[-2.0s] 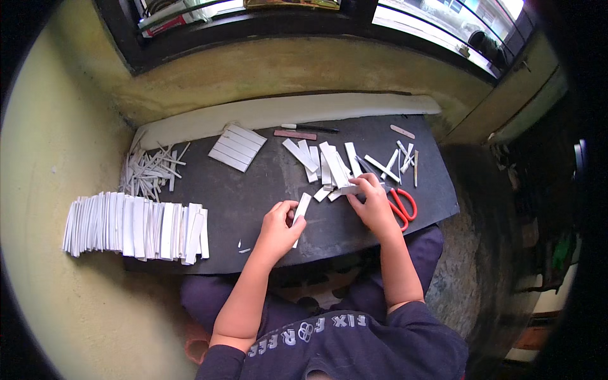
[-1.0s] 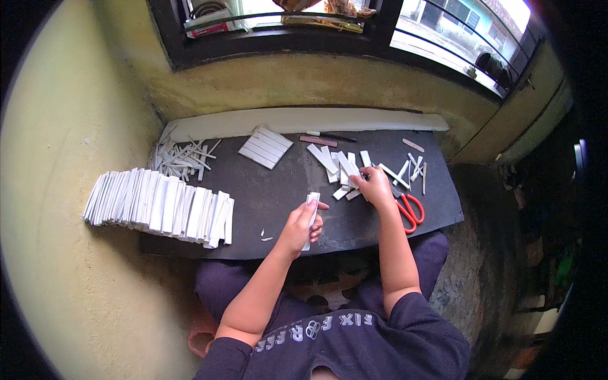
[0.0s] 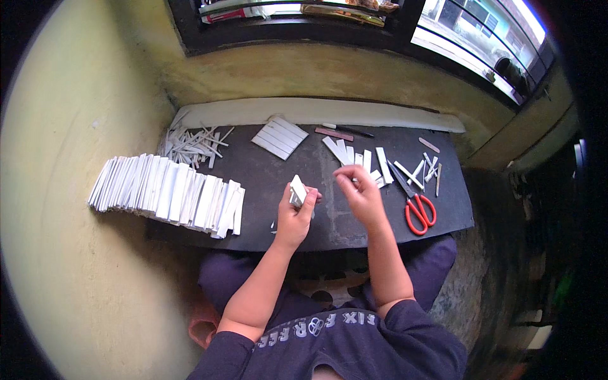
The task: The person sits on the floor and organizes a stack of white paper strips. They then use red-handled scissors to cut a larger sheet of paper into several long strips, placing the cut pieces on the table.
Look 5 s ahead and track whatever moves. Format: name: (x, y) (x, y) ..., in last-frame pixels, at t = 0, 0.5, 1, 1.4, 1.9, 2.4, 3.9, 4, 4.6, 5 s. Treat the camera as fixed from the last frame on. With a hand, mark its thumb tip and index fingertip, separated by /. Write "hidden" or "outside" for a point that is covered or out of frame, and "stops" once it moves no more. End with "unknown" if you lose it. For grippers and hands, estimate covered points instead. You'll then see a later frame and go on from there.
bundle of white paper strips: (299, 194) (301, 198) (303, 194) (300, 196) (289, 195) (298, 196) (306, 194) (307, 194) (312, 195) (310, 197)
left hand: (314, 193)/(311, 191) (319, 193)/(307, 185) (324, 188)/(314, 190) (320, 187)/(310, 192) (299, 182)/(296, 184) (316, 188)/(306, 187) (323, 189)/(315, 188) (323, 190)/(316, 187) (328, 198)/(318, 188) (324, 193)/(323, 185)
right hand: (339, 180)/(338, 177) (340, 162)/(350, 141) (338, 163)/(342, 152) (333, 167)/(337, 157) (315, 195)/(312, 185) (318, 208)/(319, 195) (362, 162)/(371, 155) (362, 162)/(370, 155) (326, 207)/(329, 195) (374, 194)/(368, 178)

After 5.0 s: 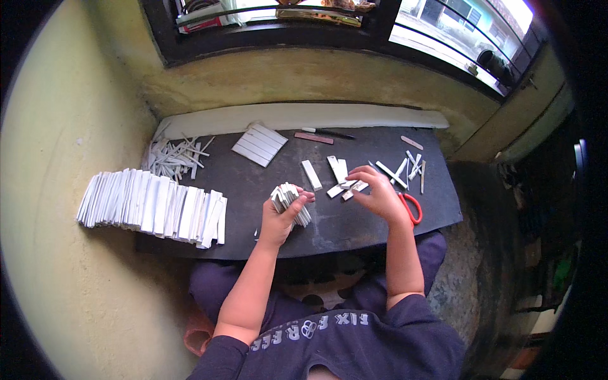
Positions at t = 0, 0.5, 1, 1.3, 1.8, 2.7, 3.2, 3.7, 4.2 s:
white paper strip: (338, 188) (332, 189) (324, 198) (307, 200) hidden hidden hidden hidden hidden
white paper strip: (354, 191) (343, 198) (349, 213) (331, 202) (337, 206) hidden hidden hidden hidden
left hand: (304, 198)/(303, 191) (301, 191)/(299, 188) (306, 196)/(302, 189) (308, 200)/(302, 194) (314, 208)/(309, 191) (313, 202)/(309, 186) (296, 207)/(297, 184) (294, 192)/(291, 178) (297, 196)/(295, 181)
right hand: (356, 196)/(349, 181) (352, 204)/(350, 193) (340, 218)/(339, 203) (318, 228)/(314, 211) (339, 211)/(341, 200) (338, 175)/(340, 171) (331, 176)/(338, 165) (313, 212)/(311, 203) (323, 193)/(324, 190)

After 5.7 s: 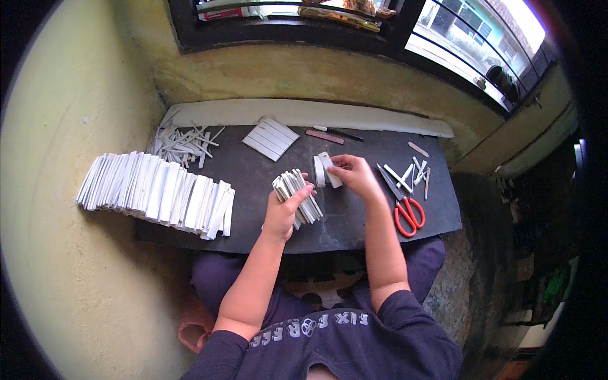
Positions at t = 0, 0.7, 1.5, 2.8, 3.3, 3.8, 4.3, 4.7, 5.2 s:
bundle of white paper strips: (296, 197) (294, 198) (305, 210) (258, 213) (153, 244) (149, 242) (147, 242) (157, 233) (196, 218)
left hand: (307, 188)/(303, 176) (301, 188)/(301, 178) (311, 203)/(315, 189) (260, 213)/(265, 198) (135, 254)/(135, 236) (134, 249)/(133, 233) (129, 248)/(129, 232) (144, 239)/(142, 218) (198, 215)/(193, 195)
right hand: (328, 169)/(330, 162) (312, 174)/(317, 163) (316, 204)/(314, 195) (281, 197)/(279, 188) (215, 193)/(217, 178) (202, 195)/(207, 188) (202, 195)/(207, 196) (207, 228)/(200, 205) (227, 225)/(224, 195)

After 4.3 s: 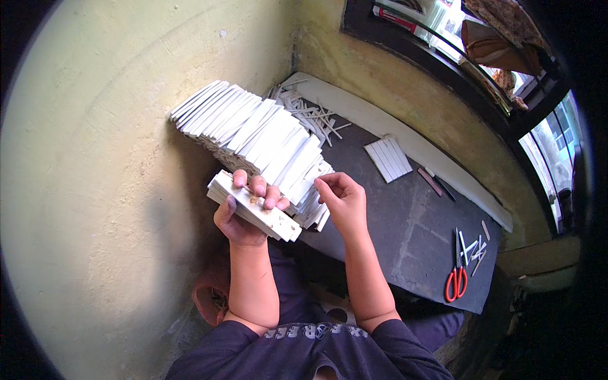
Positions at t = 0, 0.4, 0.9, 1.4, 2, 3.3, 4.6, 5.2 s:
bundle of white paper strips: (255, 206) (278, 205) (329, 210) (330, 205) (219, 201) (289, 206) (276, 201) (272, 197)
left hand: (226, 201)/(236, 184) (258, 203)/(264, 178) (340, 211)/(338, 186) (358, 218)/(356, 175) (229, 191)/(241, 175) (320, 218)/(321, 185) (312, 207)/(296, 160) (307, 203)/(291, 158)
right hand: (319, 181)/(320, 182) (329, 222)/(329, 194) (350, 229)/(361, 200) (358, 226)/(359, 198) (329, 160)/(321, 136) (303, 150)/(289, 139) (299, 148)/(285, 140) (298, 140)/(288, 134)

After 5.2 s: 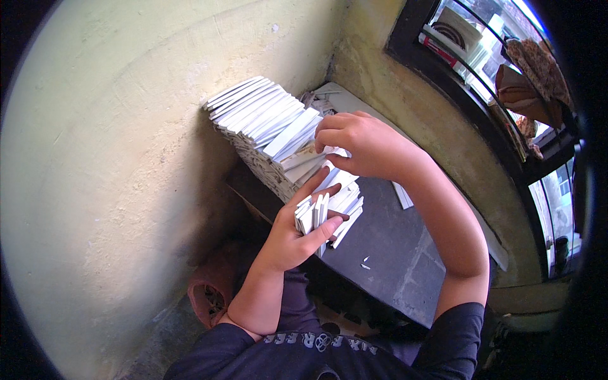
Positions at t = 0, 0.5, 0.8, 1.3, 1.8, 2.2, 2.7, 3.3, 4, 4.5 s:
bundle of white paper strips: (313, 215) (308, 231) (354, 246) (351, 219) (310, 132) (299, 134) (304, 139) stops
left hand: (336, 222)/(325, 172) (334, 238)/(332, 228) (374, 262)/(368, 248) (354, 230)/(334, 195) (245, 186)/(223, 152) (252, 184)/(238, 148) unknown
right hand: (334, 156)/(325, 148) (361, 231)/(364, 208) (375, 265)/(378, 237) (388, 208)/(380, 189) (331, 111)/(326, 111) (319, 111)/(313, 109) (328, 103)/(326, 100) (312, 137)/(305, 125) (354, 90)/(314, 97) (334, 95)/(293, 103)

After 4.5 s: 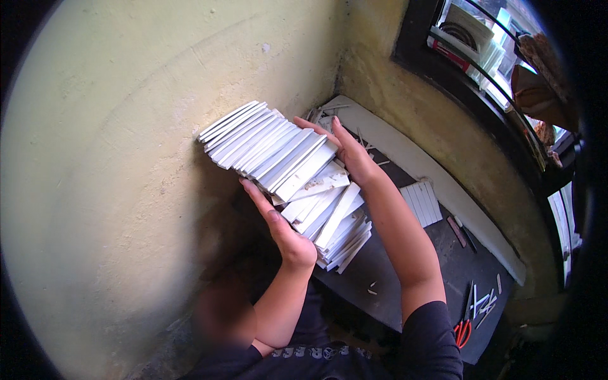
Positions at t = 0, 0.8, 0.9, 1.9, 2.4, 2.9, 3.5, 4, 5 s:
left hand: (272, 213)/(249, 178) (259, 220)/(239, 191) (266, 224)/(248, 194) (280, 220)/(264, 189) (264, 221)/(254, 188) (256, 225)/(252, 198) (329, 277)/(323, 273) (340, 280)/(334, 269) (332, 267)/(323, 267)
right hand: (336, 115)/(295, 125) (351, 117)/(312, 127) (348, 129)/(313, 144) (338, 139)/(308, 147) (338, 136)/(318, 144) (389, 187)/(373, 168) (374, 259)/(378, 244) (372, 262)/(368, 246) (365, 249)/(369, 240)

